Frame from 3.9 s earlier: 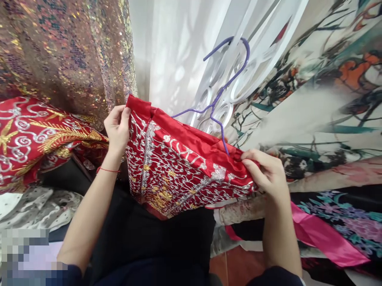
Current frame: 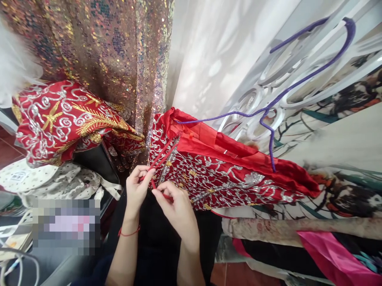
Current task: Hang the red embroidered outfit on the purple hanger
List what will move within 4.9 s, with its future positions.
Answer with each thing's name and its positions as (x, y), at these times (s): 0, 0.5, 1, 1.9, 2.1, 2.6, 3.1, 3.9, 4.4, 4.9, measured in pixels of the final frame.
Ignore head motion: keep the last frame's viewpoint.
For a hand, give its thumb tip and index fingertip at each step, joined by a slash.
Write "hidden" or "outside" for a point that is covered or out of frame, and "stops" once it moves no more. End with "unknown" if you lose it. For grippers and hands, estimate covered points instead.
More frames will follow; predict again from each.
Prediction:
red embroidered skirt: (218, 168) (217, 168) (218, 167) (219, 167) (218, 167) (218, 168) (218, 168) (218, 169) (220, 169) (226, 171)
left hand: (153, 169)/(151, 171) (153, 174)/(149, 177) (153, 173)/(152, 174) (148, 171)/(146, 171) (150, 172)/(148, 172) (158, 178)/(157, 177) (156, 175)/(155, 167) (176, 142)/(174, 133) (181, 127)/(184, 127) (174, 119)/(174, 119)
right hand: (155, 189)/(157, 194) (165, 163)/(165, 162) (170, 165)/(172, 170) (164, 190)/(167, 194) (168, 187)/(169, 191) (175, 171)/(170, 167) (169, 173)/(167, 177) (180, 153)/(181, 144) (187, 139)/(178, 131) (205, 134)/(194, 137)

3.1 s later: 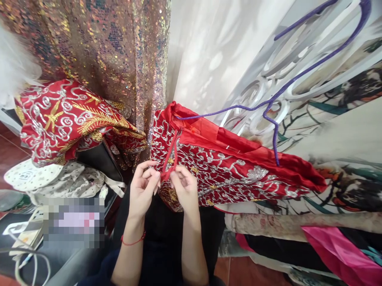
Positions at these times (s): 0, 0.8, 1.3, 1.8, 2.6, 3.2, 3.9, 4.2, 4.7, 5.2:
red embroidered skirt: (220, 164) (219, 165) (221, 165) (226, 167) (210, 174) (205, 177) (207, 166) (204, 167) (207, 163) (211, 166)
left hand: (158, 172)/(156, 164) (177, 139)/(175, 130) (182, 123)/(184, 123) (174, 116)/(174, 116) (193, 151)/(186, 152) (183, 137)/(178, 139) (166, 110)/(164, 113) (161, 108)/(159, 110) (168, 117)/(176, 104) (172, 109)/(171, 109)
right hand: (171, 170)/(169, 175) (181, 149)/(182, 141) (188, 135)/(178, 128) (206, 130)/(195, 133) (192, 142)/(180, 139) (188, 136)/(178, 134) (218, 134)/(211, 133) (216, 133)/(211, 131) (308, 186)/(319, 173) (318, 164)/(313, 169)

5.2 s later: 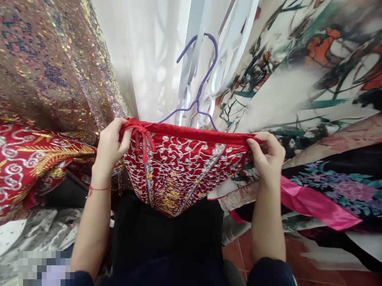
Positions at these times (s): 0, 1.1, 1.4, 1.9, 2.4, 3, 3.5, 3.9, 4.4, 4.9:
red embroidered skirt: (182, 165) (173, 164) (172, 163) (178, 166) (175, 167) (179, 169) (187, 164) stops
red and gold embroidered jacket: (33, 165) (33, 165) (33, 165) (33, 165) (33, 165) (33, 165) (33, 165) (33, 165) (2, 180) (36, 170)
left hand: (130, 128)/(130, 127) (125, 133)/(120, 130) (124, 134)/(121, 129) (125, 128)/(123, 125) (110, 134)/(120, 126) (124, 139)/(123, 136) (126, 138)/(122, 128) (85, 168)/(93, 166) (17, 190)/(18, 192) (63, 197)/(53, 210)
right hand: (249, 139)/(250, 143) (229, 130)/(229, 140) (230, 132)/(230, 141) (240, 138)/(241, 141) (234, 144)/(242, 143) (139, 164)/(141, 168) (162, 164)/(160, 167) (163, 164)/(159, 164) (149, 174)/(145, 176) (126, 190)/(130, 169)

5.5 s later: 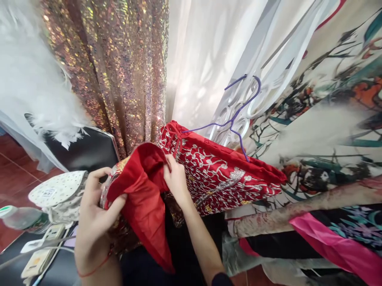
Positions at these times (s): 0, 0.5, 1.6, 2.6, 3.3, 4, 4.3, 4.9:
red and gold embroidered jacket: (140, 191) (149, 149) (163, 160) (187, 136) (177, 139) (186, 141) (196, 132) (176, 150)
left hand: (127, 190)/(116, 179) (144, 138)/(136, 133) (193, 133)/(195, 130) (224, 118)/(226, 124) (160, 156)/(156, 156) (177, 159)/(178, 161) (212, 148)/(202, 142) (185, 134)/(167, 140)
right hand: (166, 164)/(160, 160) (161, 83)/(156, 79) (206, 122)/(200, 126) (221, 156)/(243, 158) (257, 160)/(246, 152) (276, 154)/(272, 157) (265, 155)/(260, 156) (262, 161)/(251, 153)

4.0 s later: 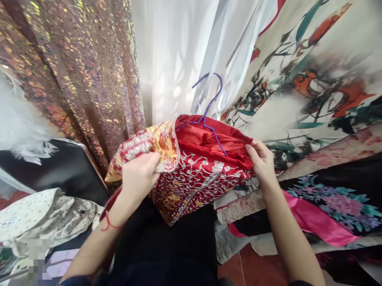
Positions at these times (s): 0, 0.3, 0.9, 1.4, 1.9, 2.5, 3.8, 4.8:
red and gold embroidered jacket: (164, 143) (173, 133) (154, 153) (157, 146) (195, 133) (218, 141) (168, 155) (172, 150)
left hand: (156, 163)/(158, 164) (188, 147)/(179, 142) (160, 136)/(143, 144) (162, 136)/(150, 144) (158, 153)/(143, 140) (218, 147)/(216, 140) (210, 183)/(214, 173) (192, 191)/(192, 191)
right hand: (245, 145)/(243, 148) (237, 147)/(233, 149) (233, 153)/(225, 147) (235, 170)/(235, 168) (290, 147)/(287, 152) (283, 164)/(281, 171) (230, 216)/(224, 217) (250, 181)/(247, 168)

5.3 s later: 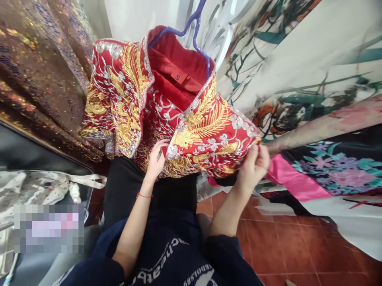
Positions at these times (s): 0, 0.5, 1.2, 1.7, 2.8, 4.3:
red and gold embroidered jacket: (176, 119) (165, 118) (160, 117) (156, 118) (169, 121) (169, 122)
left hand: (167, 149)/(170, 147) (157, 137)/(158, 140) (165, 153)/(156, 149) (141, 146)/(139, 154) (147, 147)/(149, 153) (154, 177)/(151, 172)
right hand: (254, 148)/(244, 151) (219, 168)/(225, 171) (203, 127)/(227, 108) (208, 104)/(217, 105) (204, 155)/(210, 152) (160, 181)/(165, 186)

